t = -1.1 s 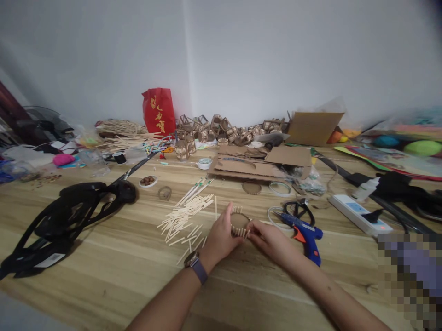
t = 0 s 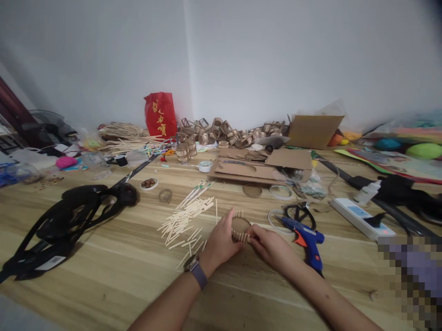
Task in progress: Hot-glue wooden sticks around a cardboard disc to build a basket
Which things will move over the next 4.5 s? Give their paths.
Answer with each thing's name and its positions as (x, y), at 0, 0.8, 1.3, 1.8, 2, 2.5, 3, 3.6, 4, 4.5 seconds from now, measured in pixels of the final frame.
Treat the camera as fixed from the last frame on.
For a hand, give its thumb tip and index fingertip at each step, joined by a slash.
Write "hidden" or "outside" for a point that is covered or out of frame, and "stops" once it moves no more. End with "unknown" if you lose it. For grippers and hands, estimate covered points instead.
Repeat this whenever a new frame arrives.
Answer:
blue hot glue gun: (307, 237) (307, 237) (308, 239) (308, 241) (304, 234) (297, 243) (289, 238) (278, 249) stops
left hand: (240, 243)/(234, 209) (242, 240)/(235, 208) (235, 240)/(231, 206) (240, 240)/(229, 204) stops
right hand: (252, 238)/(250, 242) (250, 238)/(247, 241) (277, 224)/(284, 236) (303, 244)/(318, 264) (303, 240)/(311, 253) (289, 249)/(284, 249) (273, 238)/(277, 249) (265, 252)/(263, 255) (262, 254)/(259, 251) (262, 254)/(258, 248)

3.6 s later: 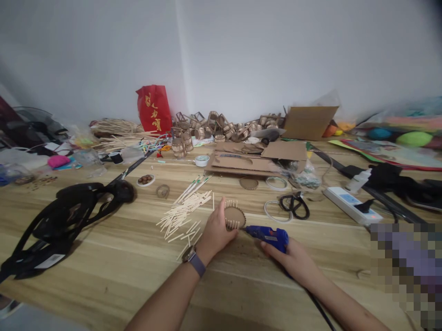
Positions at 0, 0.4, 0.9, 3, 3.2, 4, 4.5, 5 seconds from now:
blue hot glue gun: (273, 237) (271, 238) (271, 239) (297, 227) stops
short wooden stick: hidden hidden hidden (209, 196) (236, 212) (242, 224) stops
left hand: (234, 230)/(224, 198) (233, 229)/(225, 198) (233, 229)/(225, 197) (208, 202)/(211, 203) (233, 216)/(230, 214) (237, 229)/(222, 197) (234, 231)/(223, 196) (233, 231)/(224, 196)

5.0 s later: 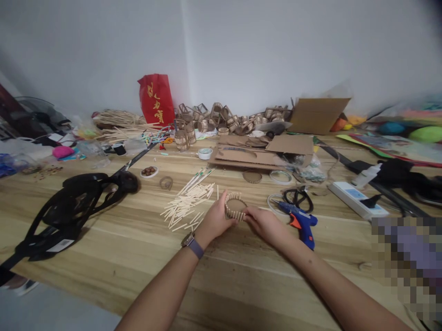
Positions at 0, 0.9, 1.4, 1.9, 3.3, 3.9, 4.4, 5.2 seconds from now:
blue hot glue gun: (302, 221) (302, 221) (302, 221) (304, 220) (274, 227) (273, 227) (272, 226) (300, 218)
right hand: (246, 217)/(242, 220) (245, 217)/(242, 221) (262, 206)/(262, 209) (294, 226)/(312, 240) (265, 229)/(272, 243) (262, 229)/(263, 236) (262, 229)/(262, 235) (287, 211)/(286, 225)

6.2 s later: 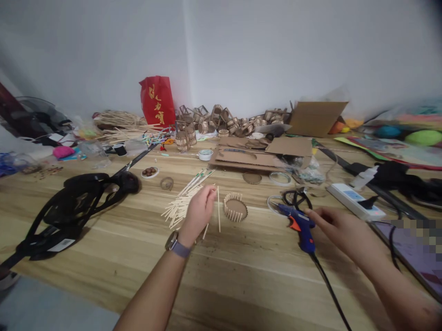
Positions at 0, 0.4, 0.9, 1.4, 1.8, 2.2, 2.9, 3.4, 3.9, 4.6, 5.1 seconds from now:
blue hot glue gun: (301, 222) (301, 222) (301, 222) (301, 222) (301, 222) (301, 222) (301, 222) (302, 223) (303, 224) (295, 223) (289, 225)
short wooden stick: (215, 189) (249, 216) (244, 216) (243, 216) (243, 216) (244, 215) (243, 215) hidden hidden hidden hidden
left hand: (214, 194)/(218, 193) (252, 219)/(240, 218) (237, 213)/(228, 191) (237, 224)/(228, 188) (236, 223)/(228, 189) (236, 223)/(229, 190) (236, 221)/(230, 190) (236, 226)/(226, 188) (239, 222)/(229, 187) stops
right hand: (304, 210)/(310, 223) (249, 218)/(247, 222) (250, 217)/(247, 221) (246, 217)/(243, 221) (245, 216)/(242, 220) (246, 216)/(242, 219) (246, 215)/(241, 219) (266, 204)/(269, 211) (293, 228)/(313, 242) (283, 228)/(281, 231) (274, 229)/(278, 240)

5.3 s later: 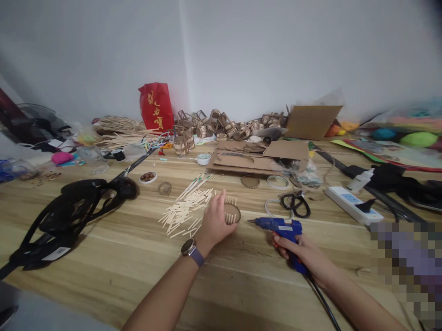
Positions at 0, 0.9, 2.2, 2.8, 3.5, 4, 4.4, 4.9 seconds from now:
blue hot glue gun: (285, 231) (276, 239) (273, 241) (273, 240) (273, 241) (273, 242) (286, 234) (301, 225)
left hand: (233, 223)/(224, 191) (235, 233)/(230, 196) (237, 235)/(230, 197) (237, 235)/(230, 197) (237, 235)/(230, 197) (237, 235)/(230, 197) (239, 237)/(230, 197) (197, 207)/(199, 210)
right hand: (272, 235)/(276, 246) (264, 246)/(261, 240) (262, 245)/(257, 239) stops

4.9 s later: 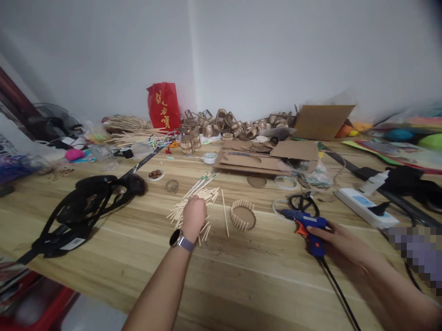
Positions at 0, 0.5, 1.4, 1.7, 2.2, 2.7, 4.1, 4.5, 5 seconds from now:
left hand: (204, 205)/(206, 208) (205, 203)/(210, 202) (258, 226)/(254, 233) (243, 213)/(243, 211) (244, 233)/(237, 195) (243, 233)/(235, 194) (242, 233)/(237, 195) (243, 231)/(237, 195) (246, 232)/(232, 192)

